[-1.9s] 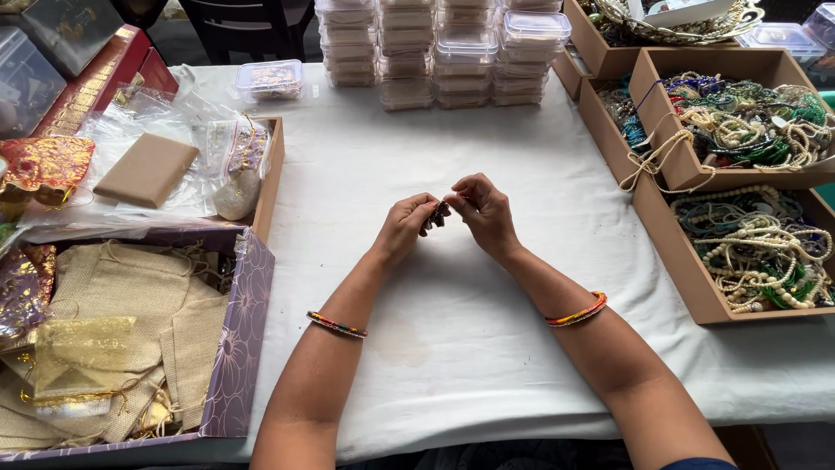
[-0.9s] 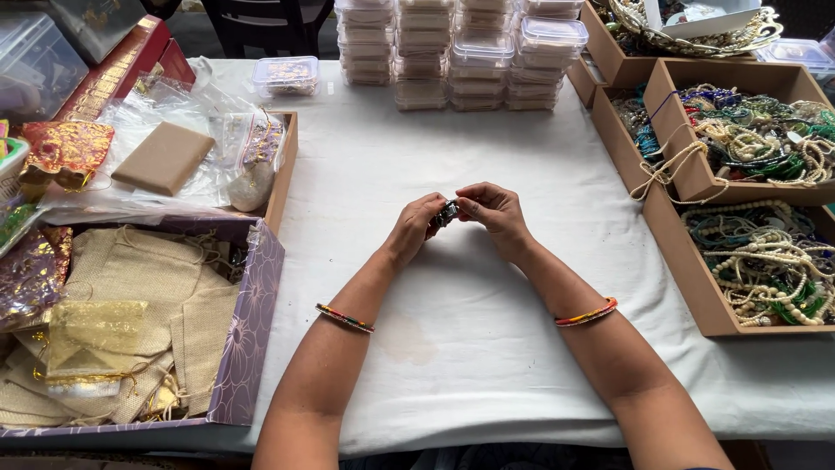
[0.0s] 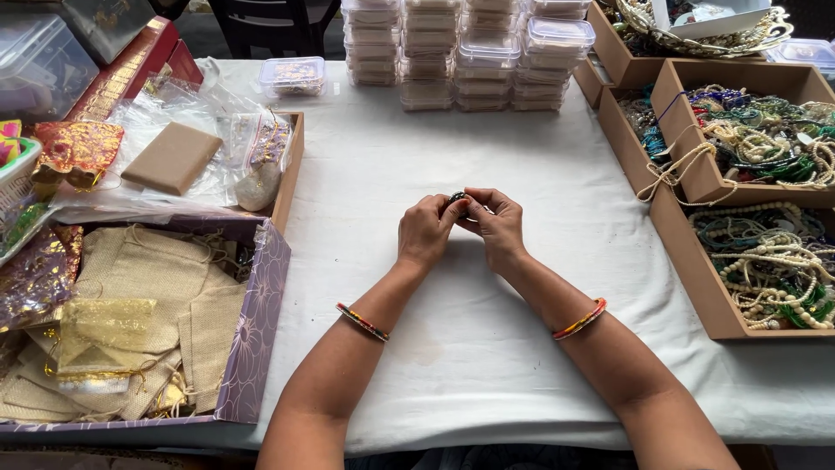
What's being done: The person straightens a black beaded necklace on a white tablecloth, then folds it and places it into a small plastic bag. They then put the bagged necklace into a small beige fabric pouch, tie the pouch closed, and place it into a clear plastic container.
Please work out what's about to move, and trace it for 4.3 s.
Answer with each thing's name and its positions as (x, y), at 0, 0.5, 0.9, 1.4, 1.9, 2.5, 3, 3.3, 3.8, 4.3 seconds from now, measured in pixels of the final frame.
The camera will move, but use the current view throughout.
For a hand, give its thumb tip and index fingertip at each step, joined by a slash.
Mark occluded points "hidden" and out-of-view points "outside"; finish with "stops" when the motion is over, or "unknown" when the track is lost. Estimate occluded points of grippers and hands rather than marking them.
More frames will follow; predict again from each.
left hand: (466, 200)/(453, 212) (455, 202)/(455, 202) (448, 196)/(452, 196) (454, 201)/(461, 198) (459, 203)/(458, 195) (461, 202)/(458, 190) (402, 156)/(361, 126) (325, 156)/(259, 137) (311, 153)/(253, 145) (225, 140)/(190, 121)
right hand: (467, 199)/(463, 194) (464, 200)/(459, 193) (444, 223)/(444, 193) (463, 200)/(460, 193) (468, 200)/(465, 192) (469, 195)/(467, 190) (464, 201)/(463, 196) (456, 204)/(455, 201) stops

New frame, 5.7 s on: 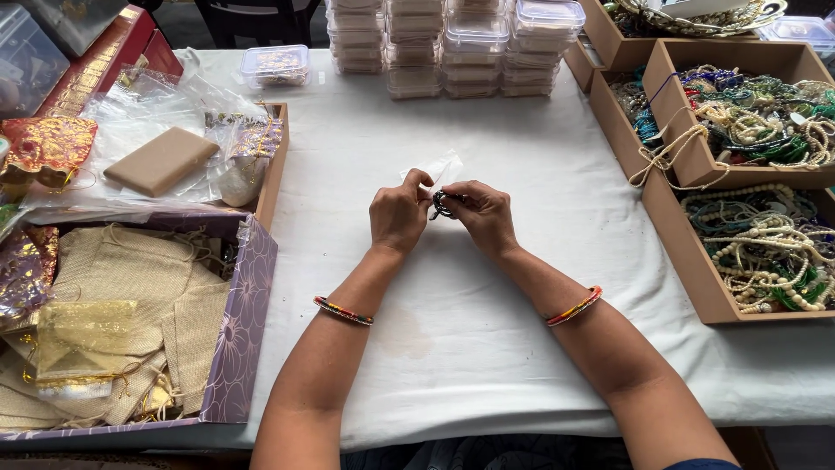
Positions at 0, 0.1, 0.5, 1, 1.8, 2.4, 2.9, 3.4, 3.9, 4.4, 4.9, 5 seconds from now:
black beaded necklace: (444, 204) (444, 203) (453, 205) (444, 205) (442, 209) (434, 197) (430, 195) (425, 192) (420, 190) (437, 197) (421, 198) (419, 199)
small clear plastic bag: (437, 172) (431, 173) (427, 177) (425, 171) (424, 172) (424, 173) (428, 174) (421, 178) (430, 172) (440, 176) (438, 179) (437, 182)
left hand: (431, 194)/(428, 185) (432, 197)/(426, 185) (433, 192)/(438, 191) (433, 213)/(450, 186) (432, 204)/(450, 187) (425, 200)/(443, 179) (428, 201)/(446, 182) (424, 182)/(414, 162) (432, 181)/(432, 178) (429, 189)/(429, 177) stops
right hand: (445, 200)/(441, 192) (446, 199)/(443, 192) (454, 201)/(453, 194) (447, 200)/(443, 192) (448, 221)/(447, 197) (436, 202)/(447, 194) (439, 194)/(452, 195) (431, 191)/(435, 185) (453, 158)/(474, 140) (450, 169)/(452, 168) (464, 172)/(468, 175) (459, 180)/(464, 178)

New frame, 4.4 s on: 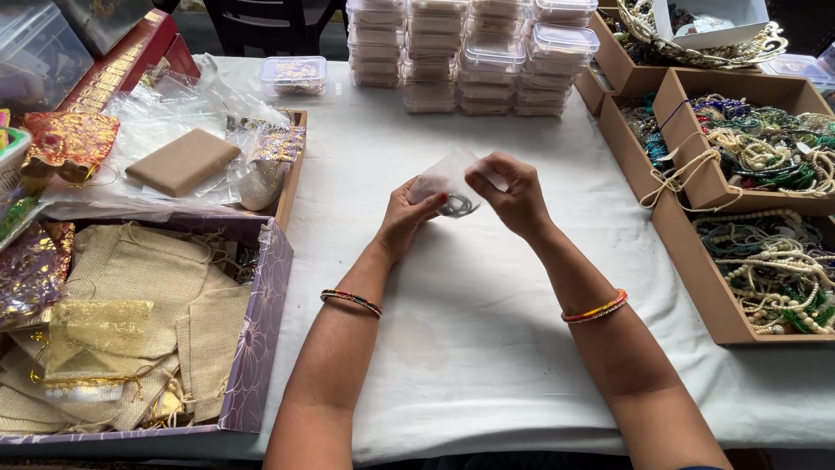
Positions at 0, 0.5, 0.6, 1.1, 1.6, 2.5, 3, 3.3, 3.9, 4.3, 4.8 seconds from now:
black beaded necklace: (454, 205) (436, 206) (434, 206) (428, 204) (437, 212) (427, 216) (447, 211) (446, 211) (438, 218) (436, 211) (439, 200)
small clear plastic bag: (458, 184) (453, 188) (452, 190) (447, 198) (457, 196) (437, 209) (446, 196) (446, 197) (442, 198) (436, 208) (438, 198)
left hand: (447, 196)/(445, 185) (447, 198)/(447, 190) (443, 195)/(445, 190) (414, 192)/(428, 187) (442, 212)/(441, 201) (431, 206)/(432, 197) (450, 203)/(446, 193) (438, 199)/(441, 179) (438, 202)/(436, 180) (425, 197)/(431, 196) (436, 193)/(435, 181)
right hand: (468, 177)/(470, 177) (479, 181)/(483, 184) (474, 189)/(479, 188) (480, 186)/(478, 181) (482, 181)/(497, 150) (452, 226)/(447, 209) (457, 194)/(456, 185) (461, 186)/(458, 182) (449, 202)/(447, 190) (454, 215)/(445, 196) (444, 200)/(447, 193)

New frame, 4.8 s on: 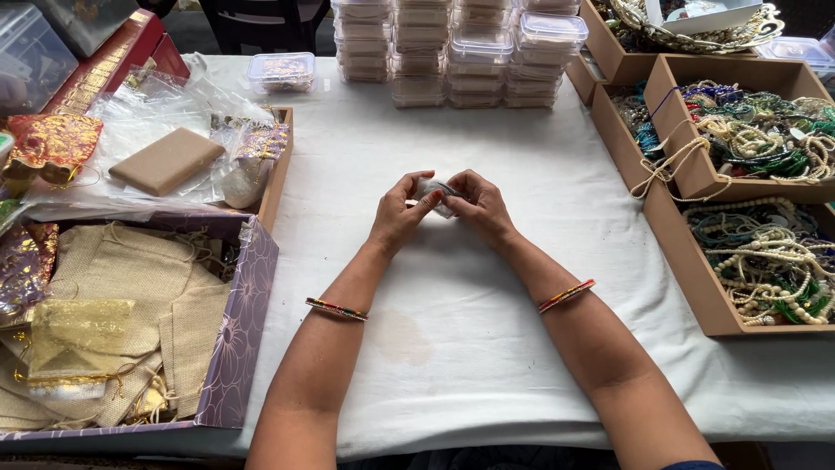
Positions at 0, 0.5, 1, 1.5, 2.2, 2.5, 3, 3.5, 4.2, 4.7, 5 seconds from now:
black beaded necklace: (438, 197) (449, 196) (456, 197) (457, 202) (459, 205) (458, 204) (500, 179) (485, 185) (455, 216) (462, 203) (454, 214)
small clear plastic bag: (437, 196) (449, 196) (457, 196) (457, 202) (459, 205) (458, 204) (500, 179) (485, 185) (455, 216) (462, 203) (454, 214)
small beige drawstring pouch: hidden hidden hidden hidden (192, 318) (126, 208) (436, 153) (421, 176) (425, 175) (430, 179) (431, 178)
left hand: (435, 190)/(434, 178) (441, 194)/(441, 186) (407, 187)/(398, 172) (214, 305)/(175, 297) (191, 297)/(179, 261) (104, 225)/(67, 177) (414, 140)/(407, 133) (436, 191)/(431, 190) (436, 194)/(447, 177) (443, 203)/(457, 185) (435, 203)/(448, 197)
right hand: (444, 197)/(447, 190) (445, 198)/(443, 191) (459, 187)/(454, 177) (456, 194)/(453, 184) (459, 197)/(455, 187) (458, 197)/(456, 187) (505, 168)/(512, 154) (489, 177)/(497, 161) (455, 199)/(452, 192) (465, 184)/(470, 185) (454, 225)/(450, 203)

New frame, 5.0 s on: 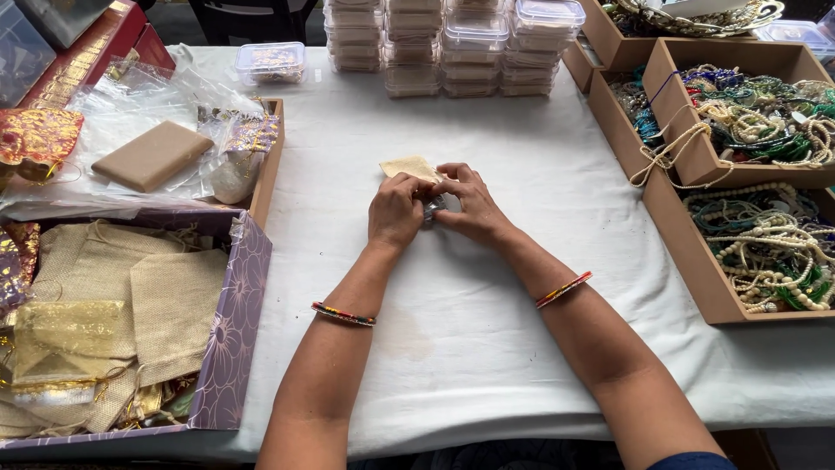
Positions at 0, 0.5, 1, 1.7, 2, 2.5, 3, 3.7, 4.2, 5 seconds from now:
small beige drawstring pouch: (411, 172) (424, 177) (421, 174) (426, 179) (432, 180) (439, 184) (436, 186) stops
left hand: (416, 197)/(428, 190) (407, 195)/(410, 181) (423, 199)/(424, 186) (436, 199)/(435, 187) (429, 202)/(429, 199) (428, 205)/(427, 202) (432, 210)/(428, 205) (430, 229)/(418, 216) (418, 192)/(408, 189) (435, 212)/(431, 196)
right hand: (435, 218)/(430, 197) (431, 212)/(441, 202) (438, 213)/(442, 193) (437, 202)/(443, 194) (441, 210)/(441, 198) (449, 202)/(451, 194) (446, 204)/(450, 191) (466, 197)/(468, 189) (458, 186)/(455, 188) (444, 199)/(449, 194)

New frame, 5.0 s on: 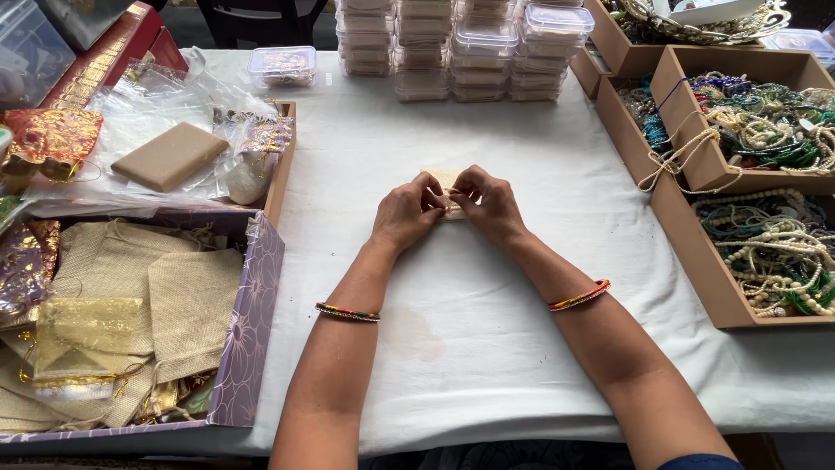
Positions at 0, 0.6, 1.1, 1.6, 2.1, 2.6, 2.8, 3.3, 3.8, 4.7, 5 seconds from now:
small beige drawstring pouch: (445, 189) (441, 190) (442, 193) (441, 190) (442, 187) (442, 181) (449, 188) (466, 193) (446, 192) (447, 207) (448, 208)
left hand: (441, 210)/(438, 195) (439, 204)/(437, 200) (433, 205)/(426, 206) (428, 202)/(425, 200) (442, 216)/(434, 204) (439, 196)/(434, 191) (437, 183)/(436, 169) (413, 170)/(419, 154) (427, 174)/(437, 181) (443, 206)/(439, 204) (441, 204)/(439, 202)
right hand: (450, 197)/(455, 192) (443, 233)/(445, 215) (454, 212)/(459, 212) (454, 207)/(451, 204) (449, 218)/(451, 212) (448, 199)/(446, 191) (437, 205)/(441, 177) (476, 181)/(469, 175) (452, 189)/(453, 189) (448, 204)/(445, 198) (448, 210)/(452, 198)

